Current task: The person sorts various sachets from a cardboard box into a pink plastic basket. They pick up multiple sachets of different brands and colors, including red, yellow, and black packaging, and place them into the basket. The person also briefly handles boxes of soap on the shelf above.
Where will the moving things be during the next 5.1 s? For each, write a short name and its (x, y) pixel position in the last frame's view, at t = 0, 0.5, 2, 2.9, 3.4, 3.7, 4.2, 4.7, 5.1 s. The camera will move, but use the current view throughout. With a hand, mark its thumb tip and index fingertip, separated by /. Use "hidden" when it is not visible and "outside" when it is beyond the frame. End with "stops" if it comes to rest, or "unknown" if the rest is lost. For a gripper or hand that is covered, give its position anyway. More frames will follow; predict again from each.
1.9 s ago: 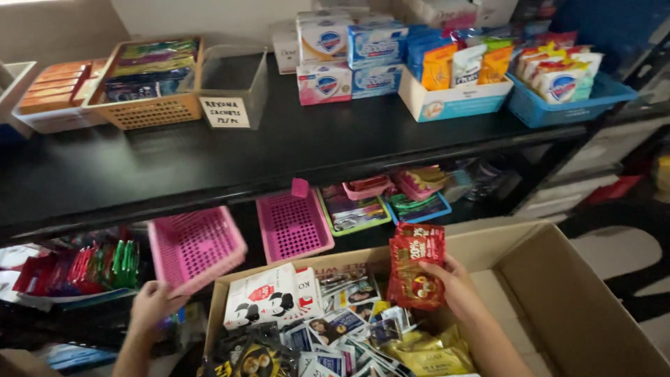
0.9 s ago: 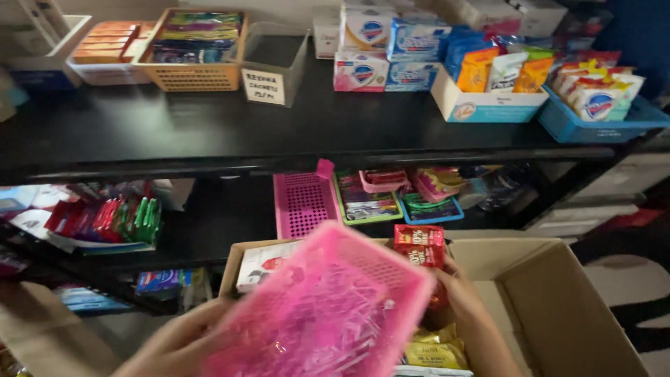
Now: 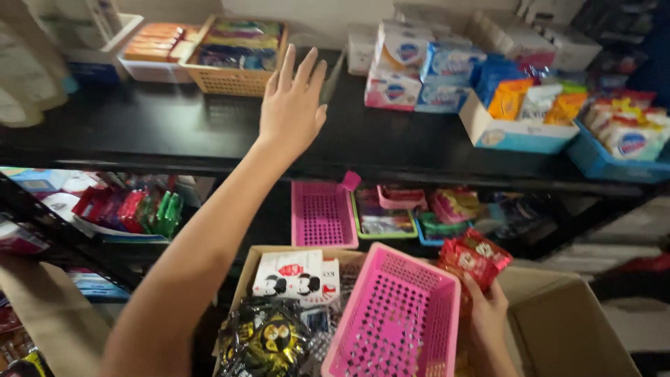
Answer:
clear container with Rexona label: (329, 65) (305, 90) (187, 129) stops
bunch of red sachets: (473, 262) (472, 266) (501, 256) (388, 284) (382, 306) (357, 271) (346, 268) (352, 271) (375, 290)
red keratin sachet: hidden hidden hidden hidden hidden (421, 272) (406, 269) (406, 271) (417, 266)
left hand: (324, 112)/(322, 68) (327, 123)/(320, 105) (376, 307)/(358, 286) (382, 282)/(390, 275) (386, 294)/(385, 300) (350, 253)/(357, 251) (334, 248)/(351, 246) (336, 252)/(355, 249) (368, 274)/(378, 276)
right hand: (470, 276)/(470, 269) (469, 276)/(471, 269) (500, 268)/(499, 260) (403, 264)/(406, 247) (413, 273)/(414, 256) (448, 259)/(454, 255) (429, 279)/(429, 257) (437, 276)/(427, 258) (414, 280)/(418, 263)

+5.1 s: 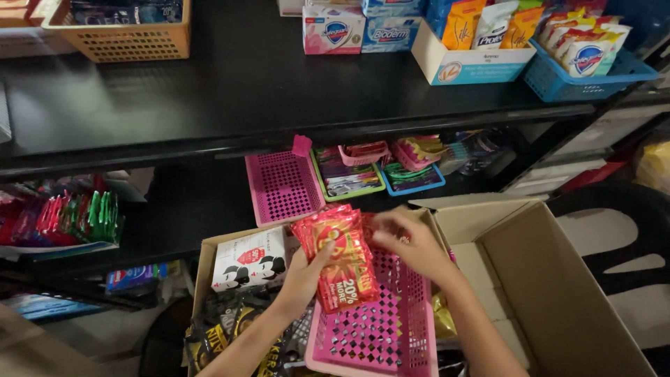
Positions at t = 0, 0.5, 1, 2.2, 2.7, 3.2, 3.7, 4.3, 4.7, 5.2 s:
pink perforated plastic basket: (375, 309) (375, 309) (375, 309) (375, 309) (375, 309) (378, 304) (374, 301) (377, 294) stops
bunch of red sachets: (337, 258) (326, 251) (285, 233) (281, 228) (328, 237) (369, 233) (360, 236) stops
red keratin sachet: hidden (360, 233) (363, 230) (367, 235) (388, 238) hidden hidden hidden hidden hidden
black and gold keratin sachet: hidden hidden hidden hidden hidden hidden (224, 322) (224, 322) (254, 358) (256, 256)
left hand: (327, 243)/(338, 241) (317, 240)/(330, 237) (275, 231)/(293, 229) (282, 246)/(296, 240) (322, 258)/(334, 242) (340, 268)/(334, 235) (333, 268)/(333, 236) (306, 251)/(305, 222) (267, 345)/(280, 294) (251, 263)/(243, 244)
right hand: (375, 240)/(378, 221) (381, 231)/(377, 226) (390, 229)/(376, 213) (392, 230)/(387, 218) (383, 234)/(379, 212) (402, 229)/(395, 221) (386, 231)/(380, 220) (379, 232)/(384, 209) (381, 229)/(384, 209) (384, 218)/(384, 200)

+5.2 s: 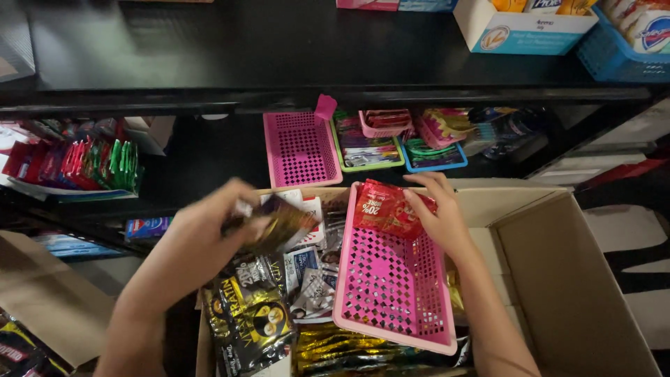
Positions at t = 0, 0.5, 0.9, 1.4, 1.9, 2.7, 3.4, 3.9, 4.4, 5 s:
pink perforated plastic basket: (395, 268) (391, 275) (391, 275) (378, 280) (378, 277) (377, 278) (357, 290) (359, 285) stops
bunch of red sachets: (388, 209) (374, 203) stops
black and gold keratin sachet: (274, 223) (380, 209) (388, 213) (371, 219) (377, 223) (378, 222) hidden hidden hidden hidden
black and gold keratin sachet: (251, 312) (251, 312) (251, 312) (251, 312) (251, 312) (249, 323) (346, 233) (372, 229) stops
left hand: (269, 230)/(262, 210) (357, 217)/(349, 208) (356, 241)/(353, 200) (344, 246)/(344, 212) (341, 243)/(337, 206) (244, 297)/(243, 255) (308, 212)/(297, 189) (344, 231)/(360, 209) (343, 231)/(367, 194) (353, 247)/(370, 197)
right hand: (408, 195)/(409, 177) (397, 210)/(422, 166) (409, 205)/(408, 196) (385, 210)/(385, 199) (387, 208)/(395, 189) (394, 221)/(411, 204) (400, 221)/(403, 202) (399, 212)/(402, 201) (390, 241)/(402, 198) (386, 244)/(400, 198)

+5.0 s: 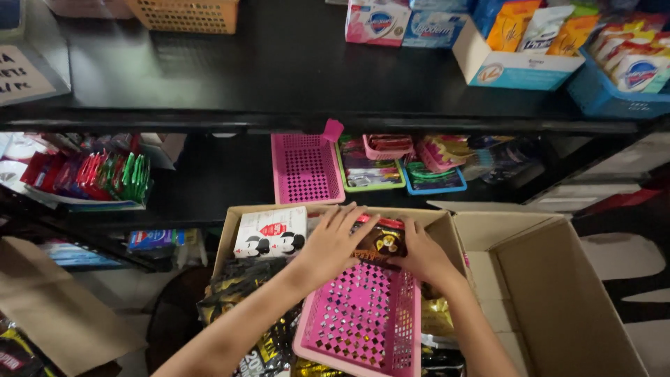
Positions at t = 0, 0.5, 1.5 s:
black and gold keratin sachet: (241, 288) (243, 296) (281, 248)
left hand: (355, 262)/(374, 214) (252, 313)/(249, 261) (263, 257)/(260, 243)
right hand: (387, 262)/(402, 218) (383, 262)/(400, 219) (396, 234)/(399, 220)

